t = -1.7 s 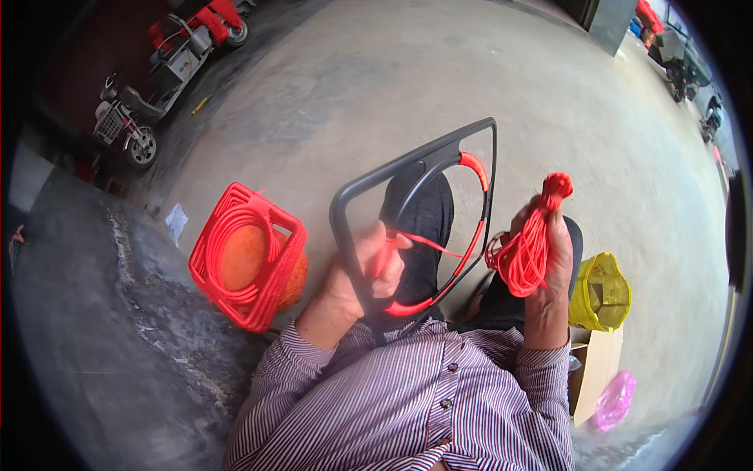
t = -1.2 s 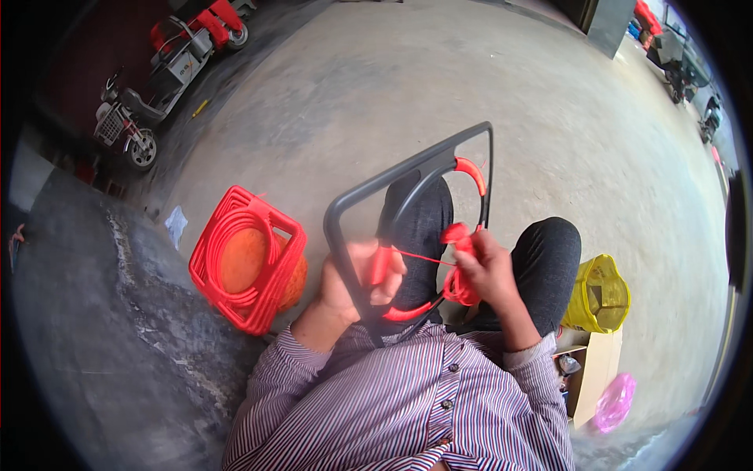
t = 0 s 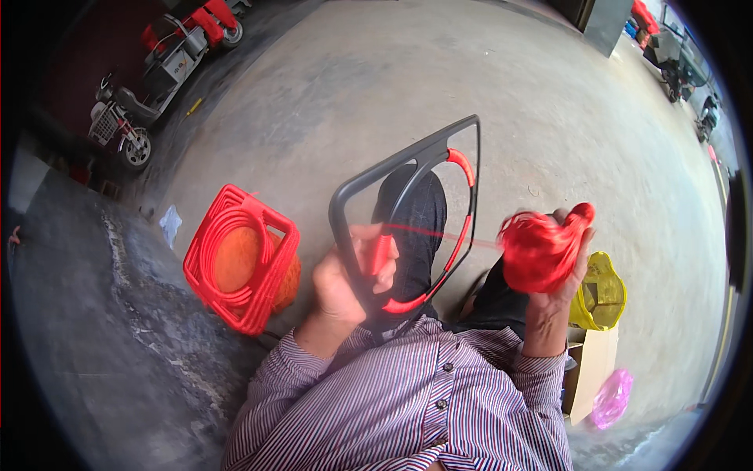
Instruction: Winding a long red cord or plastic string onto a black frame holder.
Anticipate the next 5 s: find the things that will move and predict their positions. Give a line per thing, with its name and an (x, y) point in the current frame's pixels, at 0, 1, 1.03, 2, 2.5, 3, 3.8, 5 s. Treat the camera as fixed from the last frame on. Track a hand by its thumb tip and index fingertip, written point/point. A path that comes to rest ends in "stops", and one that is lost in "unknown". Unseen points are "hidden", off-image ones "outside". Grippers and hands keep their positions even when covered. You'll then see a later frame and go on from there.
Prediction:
black plastic frame with inner ring: (412, 219) (448, 228) (443, 225) (439, 224) (488, 262) (448, 228) (468, 232) (437, 226)
bundle of red cord: (544, 250) (415, 235) (411, 233) (446, 234) (441, 277) (476, 225) (436, 210) (489, 275)
left hand: (347, 238)/(376, 224) (396, 239)/(421, 244) (398, 240)/(420, 243) (397, 244)/(423, 244) (405, 250)/(433, 246) (385, 249)/(416, 233) (406, 242)/(451, 251) (385, 235)/(403, 236)
right hand: (589, 230)/(567, 211) (462, 266)/(463, 233) (455, 272)/(457, 234) (438, 229)/(458, 216) (433, 250)/(414, 243) (530, 231)/(521, 196) (449, 212)/(445, 195) (523, 249)/(511, 235)

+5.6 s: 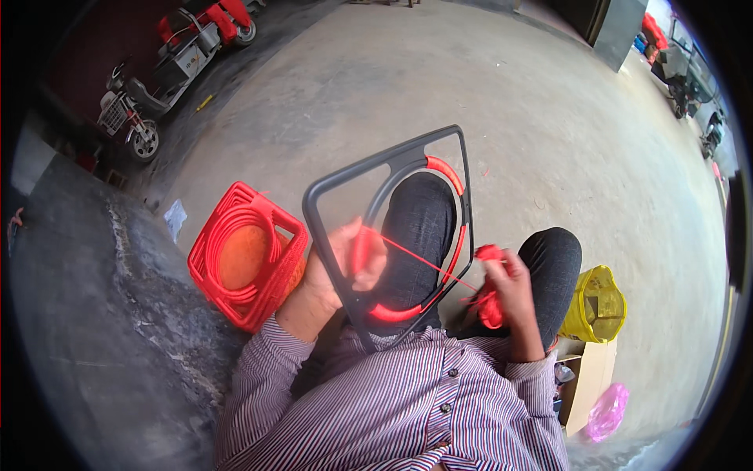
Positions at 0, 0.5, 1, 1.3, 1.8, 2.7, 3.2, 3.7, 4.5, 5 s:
black plastic frame with inner ring: (398, 230) (473, 251) (455, 233) (415, 224) (398, 223) (466, 235) (413, 219) (445, 222) (451, 227) (420, 221)
bundle of red cord: (489, 288) (407, 241) (404, 243) (577, 256) (470, 278) (427, 239) (533, 276) (436, 246) (411, 243) (503, 267)
left hand: (353, 220)/(381, 242) (392, 241)/(442, 256) (415, 262)/(432, 248) (351, 230)/(381, 220) (352, 225)/(387, 232) (414, 257)/(440, 251) (354, 217)/(387, 224) (400, 250)/(431, 241) (413, 263)/(424, 244) (356, 231)/(387, 229)
right hand: (487, 260)/(486, 261) (455, 261)/(437, 229) (454, 264)/(457, 227) (609, 222)/(592, 214) (469, 274)/(483, 268) (459, 275)/(462, 223) (554, 238)/(533, 234) (421, 223)/(432, 211) (446, 280)/(450, 239) (509, 238)/(503, 233)

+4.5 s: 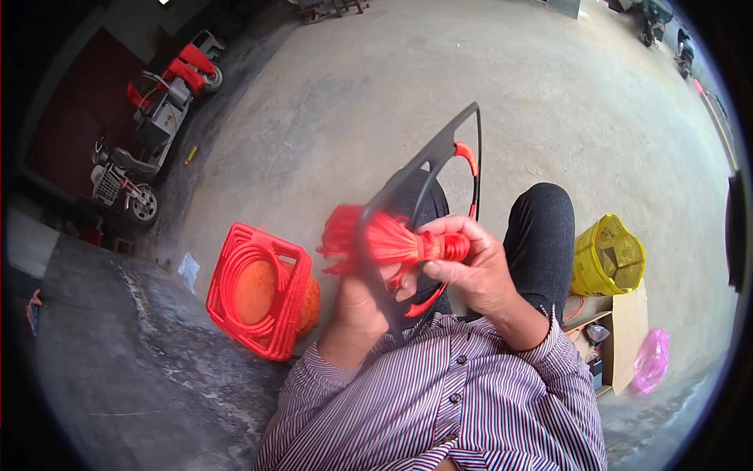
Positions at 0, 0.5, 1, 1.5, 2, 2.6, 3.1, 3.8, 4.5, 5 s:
black plastic frame with inner ring: (421, 218) (393, 219) (454, 228) (420, 218) (398, 218) (492, 250) (436, 217) (430, 212) (413, 213) (423, 214)
bundle of red cord: (386, 243) (494, 243) (410, 218) (388, 239) (512, 261) (437, 288) (394, 250) (431, 236) (397, 230) (502, 204)
left hand: (391, 261)/(400, 240) (336, 244)/(362, 235) (378, 248)/(430, 253) (376, 245)/(396, 227) (346, 243)/(364, 231) (388, 232)/(443, 240) (396, 253)/(412, 225) (392, 245)/(412, 224) (390, 252)/(401, 235) (385, 255)/(404, 219)
right hand: (429, 270)/(424, 230) (492, 212)/(487, 209) (413, 210)/(404, 201) (437, 285)/(429, 232) (506, 226)/(500, 213) (432, 280)/(413, 270) (450, 257)/(439, 209) (432, 213)/(437, 195) (448, 280)/(428, 234) (543, 204)/(529, 166)

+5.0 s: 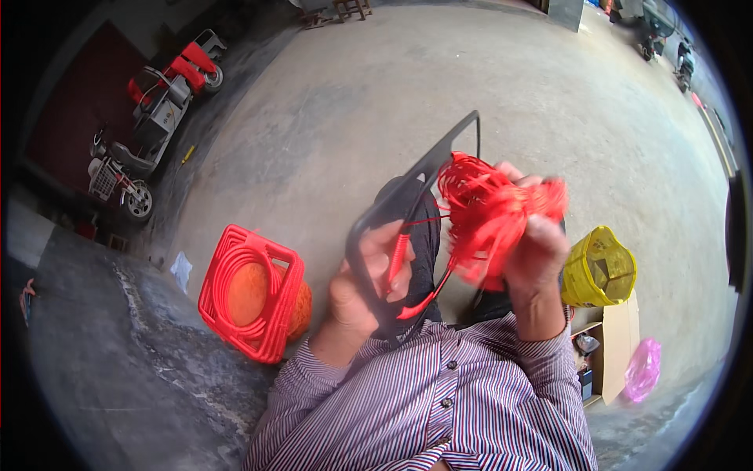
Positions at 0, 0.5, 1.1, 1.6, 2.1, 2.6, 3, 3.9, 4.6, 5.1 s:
black plastic frame with inner ring: (416, 221) (413, 224) (414, 222) (399, 223) (384, 222) (468, 248) (445, 251) (370, 232) (491, 271) (460, 245)
bundle of red cord: (494, 214) (436, 255) (391, 246) (514, 203) (480, 272) (448, 235) (415, 257) (539, 241) (424, 289) (415, 267)
left hand: (378, 260)/(398, 226) (377, 252)/(409, 248) (384, 261)/(399, 244) (369, 254)/(372, 228) (337, 249)/(368, 251) (393, 273)/(436, 268) (406, 280)/(424, 253) (324, 246)/(349, 244) (392, 248)/(443, 244) (374, 252)/(431, 245)
right hand: (534, 215)/(522, 177) (427, 245)/(435, 237) (443, 260)/(426, 223) (566, 198)/(553, 174) (478, 261)/(492, 250) (444, 230)/(448, 211) (451, 252)/(442, 214) (557, 211)/(545, 213) (428, 277)/(408, 267) (437, 264)/(420, 238)

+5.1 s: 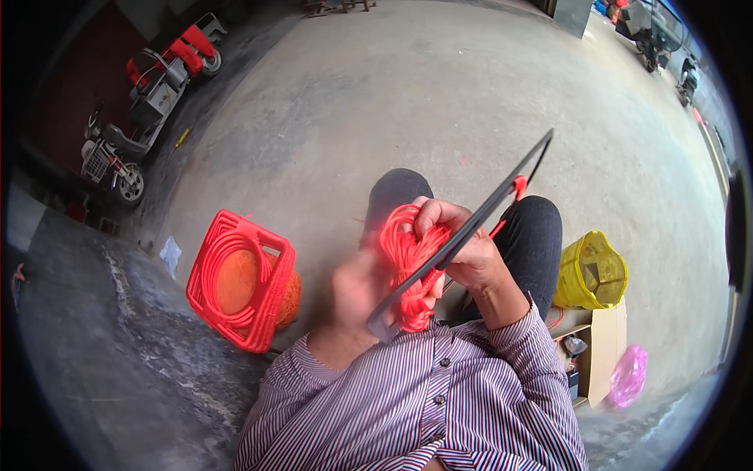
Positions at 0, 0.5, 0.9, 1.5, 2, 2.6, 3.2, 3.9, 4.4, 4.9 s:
black plastic frame with inner ring: (459, 241) (400, 213) (417, 216) (397, 218) (476, 256) (398, 216) (381, 214) (365, 225) (351, 234) (368, 224)
bundle of red cord: (412, 261) (389, 229) (438, 208) (443, 261) (431, 278) (533, 220) (461, 263) (599, 279) (556, 269) (450, 273)
left hand: (371, 244)/(430, 239) (380, 247)/(381, 213) (366, 249)/(388, 216) (362, 243)/(400, 238) (398, 251)/(428, 239) (374, 254)/(383, 220) (337, 238)/(375, 230) (308, 213)/(339, 204) (303, 226)/(327, 231) (344, 248)/(355, 222)
right hand: (435, 259)/(418, 232) (415, 306)/(414, 225) (494, 225)/(490, 185) (421, 238)/(430, 234) (420, 237)/(403, 222) (577, 192)/(550, 178) (451, 256)/(464, 247) (619, 235)/(609, 247) (560, 245)/(556, 244) (443, 260)/(447, 247)

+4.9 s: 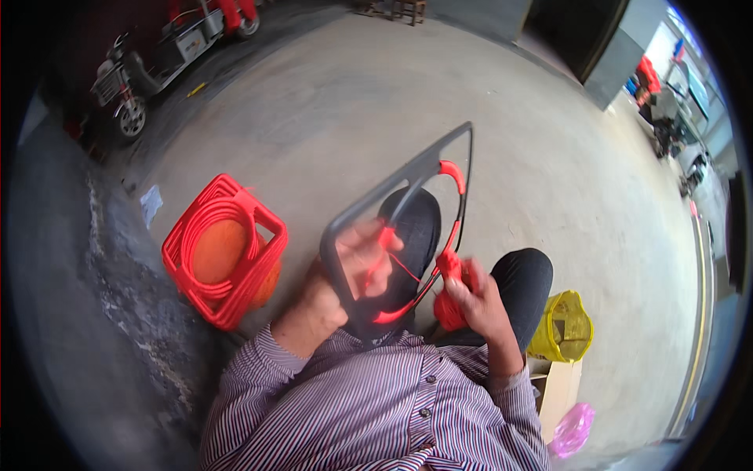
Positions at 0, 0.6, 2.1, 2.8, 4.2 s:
black plastic frame with inner ring: (402, 230) (433, 239) (415, 229) (427, 237) (478, 263)
bundle of red cord: (451, 294) (400, 244) (460, 259) (443, 287) (431, 273)
left hand: (375, 246)/(388, 225) (404, 264)/(419, 237) (376, 217)/(410, 234) (390, 232)/(415, 247) (426, 268)/(444, 256)
right hand: (448, 281)/(452, 270) (448, 301)/(444, 255) (446, 248)/(444, 256) (431, 274)/(426, 284) (442, 248)/(420, 224)

